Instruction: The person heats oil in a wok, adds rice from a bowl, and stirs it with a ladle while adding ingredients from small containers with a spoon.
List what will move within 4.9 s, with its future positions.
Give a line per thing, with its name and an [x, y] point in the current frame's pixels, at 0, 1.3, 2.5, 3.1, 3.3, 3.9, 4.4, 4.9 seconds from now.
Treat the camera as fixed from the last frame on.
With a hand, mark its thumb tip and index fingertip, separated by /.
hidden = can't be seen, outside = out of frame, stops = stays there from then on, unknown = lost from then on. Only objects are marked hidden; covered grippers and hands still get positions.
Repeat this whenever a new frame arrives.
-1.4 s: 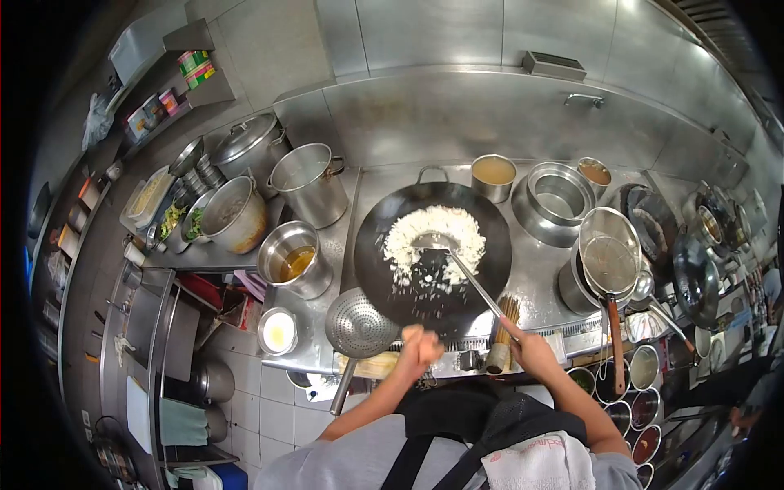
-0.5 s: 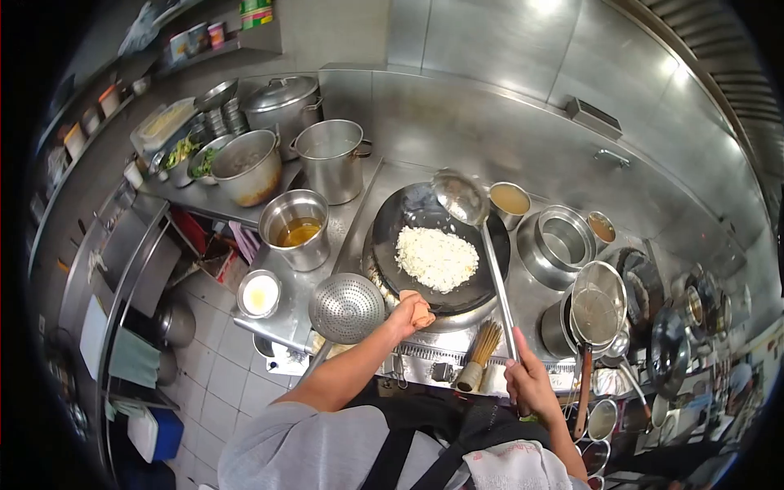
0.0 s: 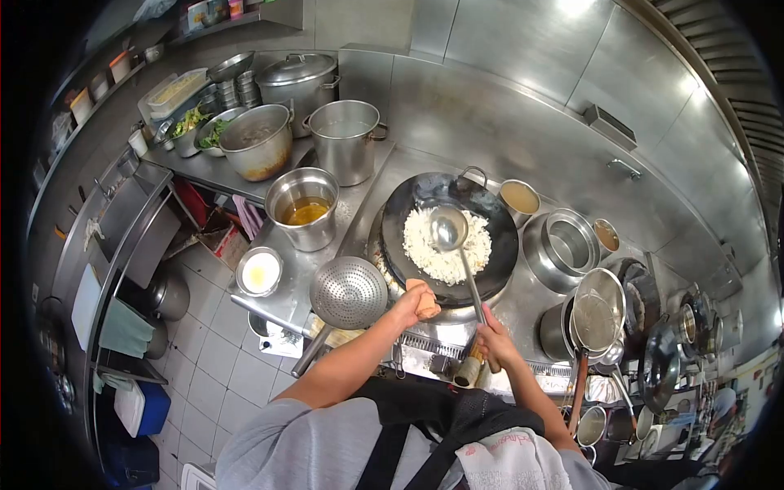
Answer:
long steel ladle with wooden handle: [469, 277] [481, 309] [509, 379] stops
folded orange cloth: [424, 300] [424, 319] [403, 417] hidden hidden hidden [332, 405] [279, 405]
small metal spoon: hidden hidden hidden outside outside outside [526, 489] [573, 378]
left hand: [428, 285]/[431, 289] [428, 301]/[425, 300] [397, 432]/[415, 422] [374, 457]/[373, 447] [382, 462]/[379, 452] [374, 451]/[367, 441] [342, 418]/[328, 401] [294, 414]/[285, 406]
right hand: [482, 325]/[487, 301] [487, 393]/[498, 370] outside outside outside outside outside [613, 386]/[605, 381]

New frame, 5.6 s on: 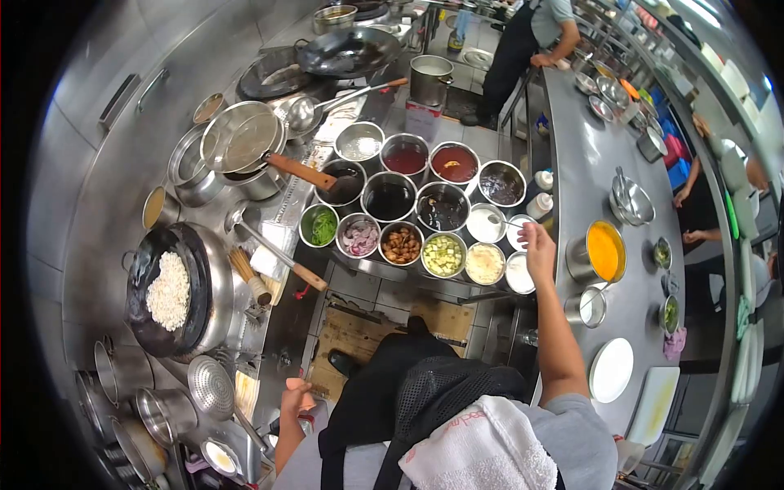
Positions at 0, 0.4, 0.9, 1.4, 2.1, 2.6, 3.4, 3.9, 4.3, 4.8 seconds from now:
folded orange cloth: [301, 393] [333, 401] [325, 413] [309, 430] [309, 409] [310, 391] [326, 407] [321, 438] [318, 423] [316, 401]
small metal spoon: [508, 223] [499, 223] [499, 222] [269, 204] [421, 242] [500, 261] [496, 262] [183, 259] hidden hidden
left hand: [309, 383]/[305, 385] [348, 397]/[338, 398] [336, 407]/[331, 412] [311, 422]/[310, 429] [330, 435]/[333, 437] [320, 383]/[313, 383] [335, 395]/[331, 401] [324, 429]/[323, 431] [342, 436]/[342, 439] [321, 390]/[318, 393]
right hand: [531, 221]/[524, 223] [517, 220]/[511, 222] [531, 225]/[521, 225] [279, 178]/[278, 184] [369, 136]/[365, 149] [523, 258]/[516, 261] [527, 250]/[517, 253] [178, 223]/[184, 228] [319, 64]/[319, 63] [554, 157]/[552, 164]

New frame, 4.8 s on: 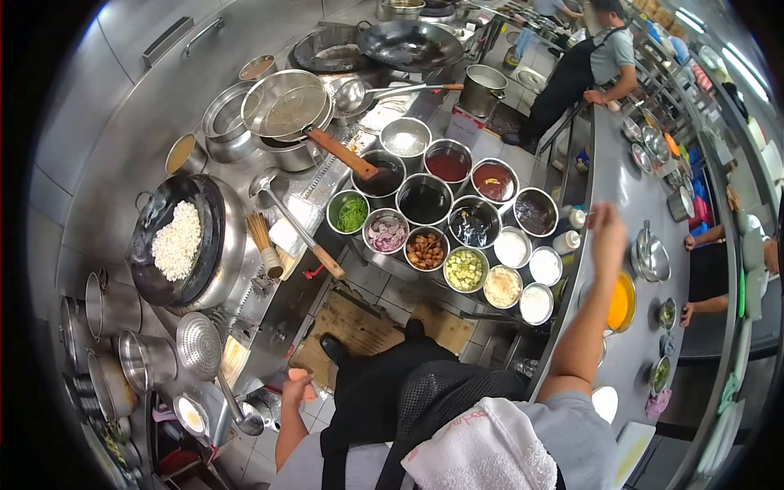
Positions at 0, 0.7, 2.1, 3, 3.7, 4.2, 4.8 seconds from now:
long steel ladle with wooden handle: [294, 222] [294, 222] [294, 222] [294, 222] [294, 222] [294, 222] [276, 208]
folded orange cloth: [303, 383] [250, 355] [217, 380] [201, 393] [210, 400] [212, 396] [182, 290]
left hand: [311, 374]/[306, 375] [253, 357]/[254, 343] [221, 372]/[220, 366] [204, 384]/[205, 382] [212, 390]/[213, 387] [211, 385]/[211, 380] [169, 281]/[174, 281]
right hand: [599, 203]/[595, 209] [486, 262]/[486, 257] [317, 268]/[323, 265] [310, 266]/[317, 263] [307, 270]/[315, 267] [321, 275]/[326, 272] [295, 242]/[291, 223]

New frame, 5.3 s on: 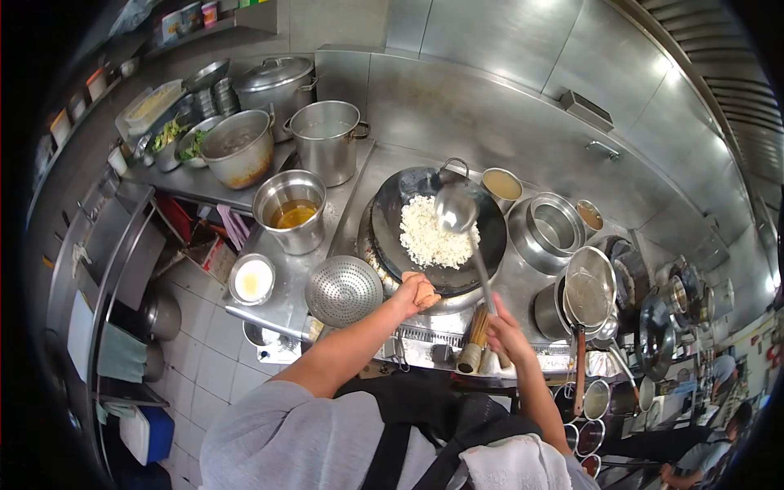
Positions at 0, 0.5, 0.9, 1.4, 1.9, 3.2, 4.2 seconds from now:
long steel ladle with wooden handle: [481, 269] [471, 269] [469, 281] [474, 310] [461, 301] [465, 242] [453, 264]
folded orange cloth: [421, 292] [420, 298] [412, 329] [415, 302] [417, 301] [412, 286] [410, 285]
left hand: [425, 273]/[427, 279] [421, 285]/[421, 288] [416, 312]/[416, 314] [415, 287]/[415, 290] [418, 285]/[419, 287] [414, 270]/[418, 277] [414, 269]/[417, 275]
right hand: [492, 317]/[497, 295] [485, 326]/[488, 299] [502, 346]/[502, 317] [510, 374]/[508, 345] [494, 360]/[491, 333] [472, 283]/[474, 260] [468, 304]/[467, 282]

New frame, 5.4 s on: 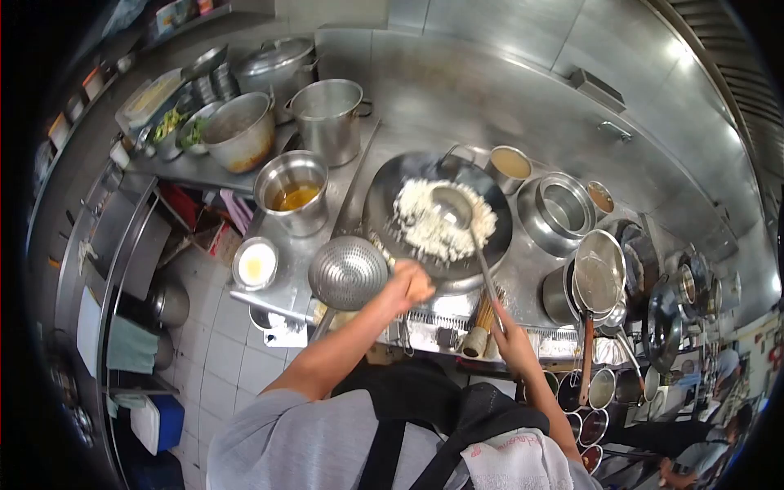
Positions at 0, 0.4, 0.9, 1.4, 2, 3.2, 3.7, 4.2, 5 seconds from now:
long steel ladle with wooden handle: [481, 261] [486, 268] [492, 312] [487, 263] [478, 232] [525, 234] [512, 214] [483, 214] [475, 251]
folded orange cloth: [418, 283] [417, 303] [409, 299] [417, 280] [339, 342] hidden hidden [350, 320] [415, 267]
left hand: [417, 265]/[419, 271] [417, 282]/[417, 289] [414, 274]/[415, 274] [418, 259]/[418, 262] [329, 358]/[379, 361] [277, 449]/[305, 447] outside [343, 305]/[351, 297] [422, 249]/[423, 255]
right hand: [498, 331]/[503, 303] [509, 333]/[505, 306] [524, 378]/[523, 352] [498, 340]/[506, 312] [495, 293]/[499, 268] [520, 296]/[534, 273] [513, 268]/[522, 243] [500, 273]/[500, 248] [490, 302]/[492, 278]

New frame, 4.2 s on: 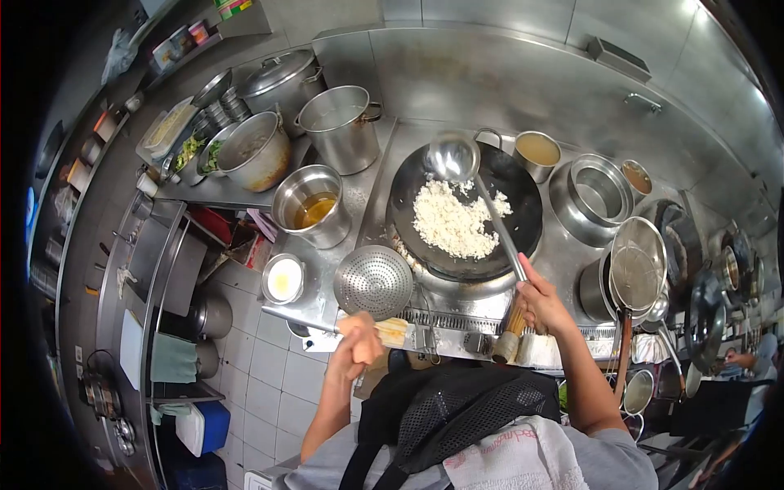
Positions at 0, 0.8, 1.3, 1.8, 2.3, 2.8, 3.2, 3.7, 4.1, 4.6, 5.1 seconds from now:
black wok: [466, 211] [465, 208] [468, 216] [455, 231] [459, 221] [465, 209] [465, 207] [466, 209] [466, 210] [466, 210] [465, 225]
long steel ladle with wooden handle: [496, 218] [494, 258] [498, 298] [497, 322] [502, 276] [494, 257] [480, 226] [474, 254] [501, 266] [484, 257] [495, 274]
folded orange cloth: [363, 338] [431, 278] [441, 294] [420, 319] [424, 301] [440, 281] [440, 280] [440, 280] [442, 281] [442, 283] [441, 313]
left hand: [353, 325]/[364, 314] [438, 259]/[440, 265] [442, 278]/[445, 284] [427, 294]/[426, 292] [427, 284]/[430, 285] [447, 264]/[448, 268] [445, 267]/[448, 270] [445, 266]/[448, 269] [445, 265]/[447, 269] [447, 267]/[447, 270] [442, 300]/[440, 301]
right hand: [517, 284]/[519, 255] [510, 314]/[513, 287] [535, 376]/[535, 345] [535, 400]/[539, 374] [510, 367]/[522, 340] [504, 310]/[514, 281] [500, 285]/[500, 255] [500, 305]/[499, 280] [524, 316]/[525, 289] [503, 319]/[507, 289] [524, 336]/[522, 307]

